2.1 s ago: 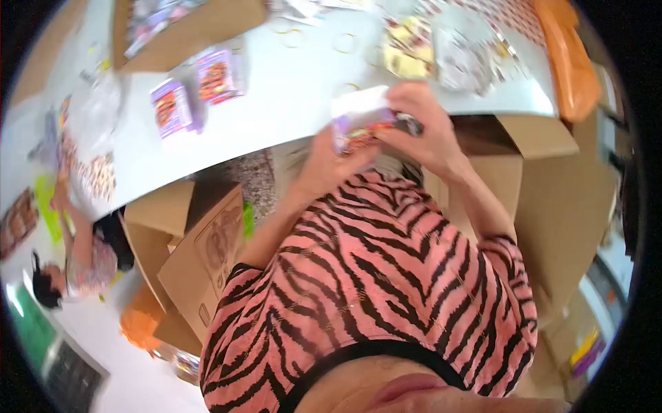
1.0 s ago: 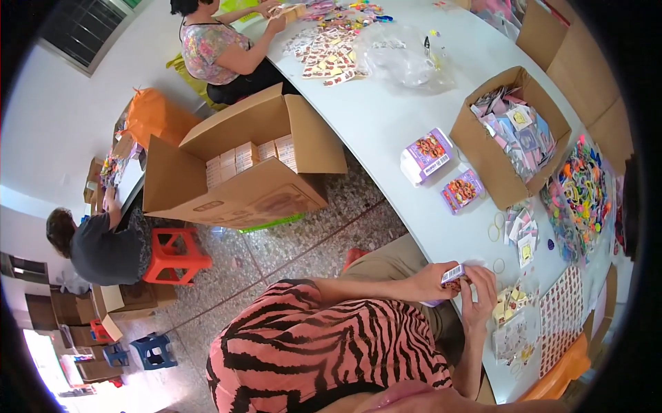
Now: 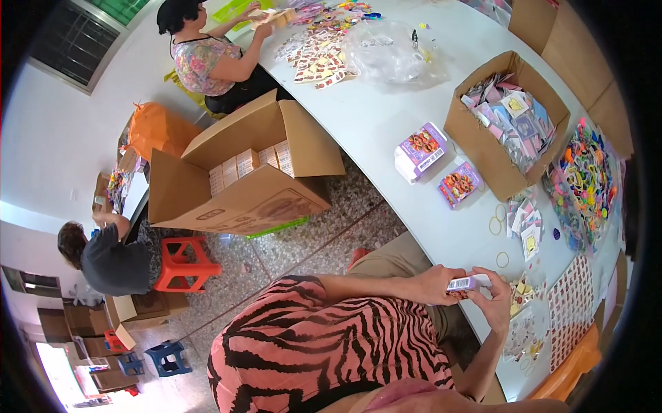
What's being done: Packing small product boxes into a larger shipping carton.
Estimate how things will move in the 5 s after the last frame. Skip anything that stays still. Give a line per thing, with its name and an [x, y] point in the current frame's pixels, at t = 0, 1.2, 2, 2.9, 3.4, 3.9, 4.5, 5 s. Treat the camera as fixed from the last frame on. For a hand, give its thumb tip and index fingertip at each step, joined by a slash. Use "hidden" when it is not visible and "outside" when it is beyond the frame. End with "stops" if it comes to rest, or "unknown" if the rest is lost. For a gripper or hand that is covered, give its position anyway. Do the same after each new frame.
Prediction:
small purple product box: [465, 286] [471, 298] [461, 303] [461, 295] [471, 309] [476, 265] [471, 268] [471, 275]
left hand: [456, 301]/[462, 286] [469, 313]/[479, 297] [459, 313]/[468, 305] [466, 304]/[474, 297] [457, 298]/[484, 287] [465, 272]/[469, 264] [460, 272]/[468, 260] [457, 280]/[467, 255]
right hand: [468, 297]/[474, 268] [489, 296]/[490, 283] [482, 293]/[483, 287] [477, 298]/[483, 283] [489, 288]/[482, 283] [476, 280]/[486, 269] [476, 280]/[495, 268] [475, 290]/[491, 274]

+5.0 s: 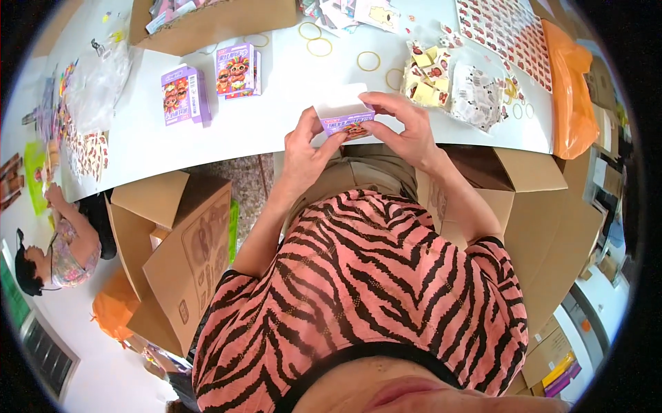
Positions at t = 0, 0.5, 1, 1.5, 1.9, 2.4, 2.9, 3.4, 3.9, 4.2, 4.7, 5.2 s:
small purple product box: [345, 117] [337, 98] [336, 99] [330, 90] [336, 93] [337, 89] [334, 90] [333, 88] [332, 91] [334, 92] [337, 87] [338, 85]
white card with yellow cartoon figure: [378, 13] [378, 13] [378, 14] [373, 4] outside [364, 1] [366, 8] outside [347, 50] [343, 59] [335, 73] [338, 78]
left hand: [342, 133]/[322, 102] [327, 115]/[321, 99] [328, 113]/[322, 101] [323, 106]/[316, 92] [326, 110]/[318, 93] [326, 108]/[314, 93] [327, 108]/[315, 93] [325, 106]/[312, 92] [325, 107]/[313, 91] [327, 103]/[316, 87] [330, 99]/[320, 83] [330, 101]/[320, 83]
right hand: [367, 125]/[361, 96] [370, 94]/[368, 84] [388, 32]/outside [384, 19]/outside [374, 15]/outside [371, 18]/outside [374, 25]/outside [370, 17]/outside [366, 69]/[334, 18] [370, 70]/[318, 59] [365, 80]/[320, 54] [367, 69]/[345, 59]

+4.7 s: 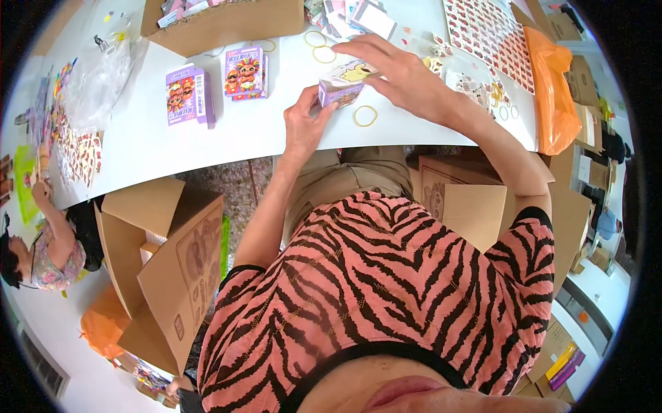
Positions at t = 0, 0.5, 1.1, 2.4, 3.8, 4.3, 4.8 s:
right hand: [371, 83]/[333, 57] [375, 72]/[356, 62] [363, 87]/[339, 71] [440, 56]/[443, 46] [464, 88]/[464, 85] [471, 82]/[473, 83] [384, 88]/[386, 85]

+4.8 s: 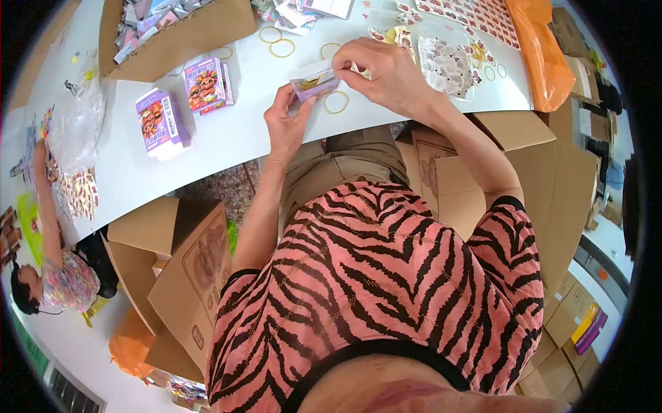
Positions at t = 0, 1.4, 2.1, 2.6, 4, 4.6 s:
small purple product box: [314, 82] [320, 96] [321, 92] stops
right hand: [342, 70]/[344, 66] outside outside outside outside outside

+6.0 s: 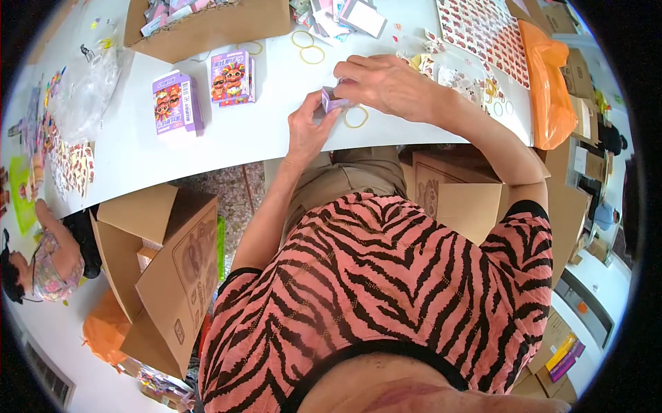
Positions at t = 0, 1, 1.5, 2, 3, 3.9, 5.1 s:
small purple product box: [335, 99] [344, 101] [358, 132] [362, 151] [366, 198] [370, 194] [374, 196]
left hand: [337, 111]/[327, 94] [339, 114]/[326, 91] [349, 149]/[310, 99] [354, 166]/[335, 126] [351, 191]/[356, 177] [364, 168]/[362, 166] [352, 186]/[353, 173]
right hand: [358, 100]/[349, 94] [376, 102]/[381, 70] [378, 137]/[378, 95] [380, 153]/[376, 122] [381, 190]/[372, 177] [388, 174]/[382, 170] [377, 193]/[372, 174]

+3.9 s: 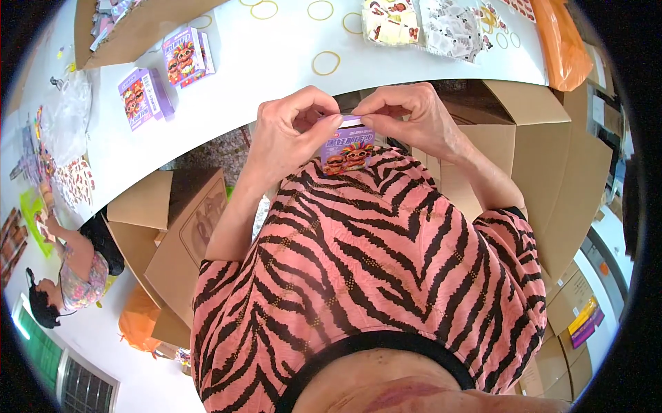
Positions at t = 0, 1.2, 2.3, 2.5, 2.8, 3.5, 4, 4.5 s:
small purple product box: [348, 147] [345, 145] [368, 138] [370, 140] [369, 143] [354, 136] [319, 79] [202, 46]
left hand: [336, 118]/[333, 116] [330, 140]/[329, 125] [362, 143]/[343, 104] [365, 145]/[347, 107] [362, 145]/[345, 106] [350, 137]/[341, 110] [330, 99]/[274, 53] [213, 50]/[169, 33]
right hand: [367, 120]/[360, 117] [357, 144]/[345, 123] [375, 120]/[360, 109] [379, 120]/[360, 114] [379, 123]/[361, 115] [373, 129]/[356, 109] [327, 78]/[319, 51] [293, 77]/[282, 73]

